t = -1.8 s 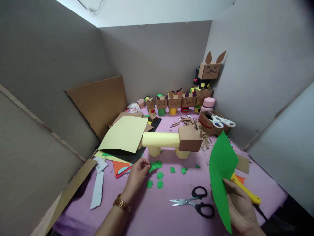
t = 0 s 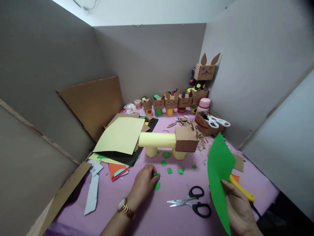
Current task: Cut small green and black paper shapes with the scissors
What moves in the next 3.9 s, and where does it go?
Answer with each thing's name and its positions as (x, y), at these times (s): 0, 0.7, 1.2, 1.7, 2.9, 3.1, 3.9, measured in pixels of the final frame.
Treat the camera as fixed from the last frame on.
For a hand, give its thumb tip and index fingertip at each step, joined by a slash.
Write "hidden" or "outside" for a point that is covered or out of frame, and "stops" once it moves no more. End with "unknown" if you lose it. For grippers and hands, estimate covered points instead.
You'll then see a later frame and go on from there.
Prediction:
green paper sheet: (219, 176) (217, 176) (219, 175) (218, 177) (207, 189) (191, 200) (140, 201)
small green paper cutout: (157, 175) (155, 185) (160, 169) (164, 156) hidden hidden hidden
small green paper cutout: (158, 186) (158, 186) (162, 171) (165, 158) hidden hidden hidden
left hand: (157, 176)/(157, 177) (154, 189)/(158, 188) unknown
right hand: (219, 184)/(218, 177) (216, 184)/(216, 176) (219, 182)/(218, 176) (218, 185)/(218, 178) (223, 189)/(220, 182) (205, 196)/(199, 189) (208, 210)/(192, 193)

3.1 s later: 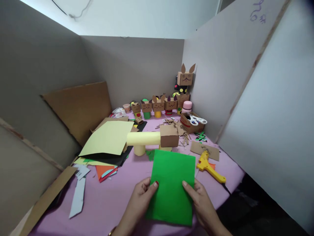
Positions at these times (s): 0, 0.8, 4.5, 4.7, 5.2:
green paper sheet: (172, 187) (128, 197) (102, 115) (102, 114) (102, 123)
pale yellow paper sheet: (108, 138) (108, 138) (107, 117) (106, 117) (99, 127)
large black paper sheet: (114, 159) (114, 159) (114, 159) (114, 159) (100, 146)
bright yellow paper offcut: hidden hidden (110, 136) (110, 136) (111, 129)
thin brown cardboard piece: (115, 119) (115, 119) (111, 116) (110, 115) (120, 113)
left hand: (159, 183)/(162, 181) (116, 198)/(116, 190) (93, 125)/(103, 118) (92, 126)/(102, 118) (94, 133)/(103, 125)
right hand: (183, 181)/(179, 177) (189, 196)/(175, 184) (111, 171)/(118, 165) (109, 165)/(114, 163) (107, 141)/(107, 140)

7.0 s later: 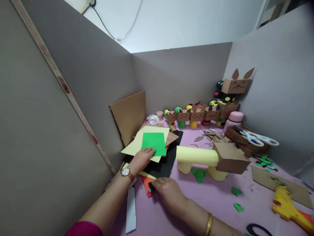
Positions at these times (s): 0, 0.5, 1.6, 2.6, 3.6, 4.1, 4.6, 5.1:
small notched black paper piece: (152, 187) (178, 191) outside outside outside outside outside outside
left hand: (149, 158)/(156, 151) (152, 166)/(158, 154) outside outside outside outside outside outside
right hand: (158, 188)/(152, 190) (179, 183)/(175, 190) outside outside outside outside outside outside

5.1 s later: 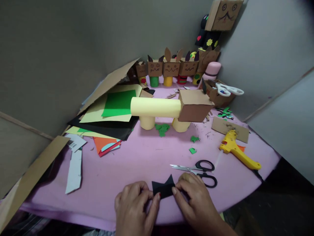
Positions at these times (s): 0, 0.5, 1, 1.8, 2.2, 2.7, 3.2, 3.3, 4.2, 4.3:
small notched black paper piece: (163, 188) (163, 188) (163, 188) (163, 188) (163, 188) (165, 186) (166, 186) (164, 188) (172, 197) (171, 196)
left hand: (156, 195)/(155, 199) (157, 194)/(154, 198) (156, 192)/(154, 198) (156, 192)/(153, 198) (155, 190)/(152, 196) (154, 202)/(165, 193) (161, 200)/(166, 189) (161, 194)/(163, 181) (168, 193)/(170, 198) (167, 191)/(170, 197)
right hand: (177, 189)/(177, 196) (176, 187)/(177, 195) (176, 185)/(176, 194) (175, 183)/(176, 194) (176, 185)/(177, 193) (176, 185)/(176, 189) (176, 190)/(168, 182) (175, 189)/(168, 183) (176, 194)/(177, 202) (176, 193)/(175, 200)

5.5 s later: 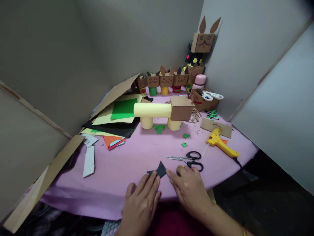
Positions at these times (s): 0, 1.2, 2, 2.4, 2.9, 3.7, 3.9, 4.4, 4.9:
small notched black paper piece: (158, 171) (151, 178) (159, 191) (163, 198) (169, 186) (170, 187) (170, 188) (175, 194) (181, 204)
left hand: (155, 190)/(161, 180) (143, 198)/(151, 186) (144, 203)/(149, 192) (164, 203)/(159, 198) (168, 188)/(165, 191) (169, 183)/(169, 194) (176, 190)/(173, 198) (181, 198)/(177, 207) (186, 206)/(184, 211)
right hand: (174, 178)/(166, 171) (159, 196)/(154, 177) (169, 200)/(163, 196) (180, 209)/(171, 210) (176, 189)/(180, 198) (176, 192)/(175, 197) (176, 193)/(176, 197) (180, 194)/(181, 197) (186, 207)/(175, 194)

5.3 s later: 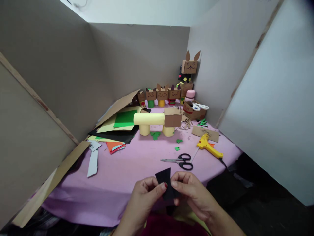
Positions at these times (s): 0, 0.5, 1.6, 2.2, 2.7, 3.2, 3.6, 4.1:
left hand: (168, 184)/(159, 196) (167, 183)/(157, 196) (163, 180)/(154, 190) (163, 182)/(158, 192) (164, 190)/(160, 201) (166, 190)/(168, 191) (164, 185)/(162, 191) (167, 190)/(164, 197)
right hand: (170, 182)/(172, 187) (168, 187)/(171, 190) (168, 194)/(173, 197) (169, 190)/(171, 193) (168, 183)/(174, 187) (167, 187)/(173, 190) (163, 184)/(171, 190) (167, 181)/(169, 187)

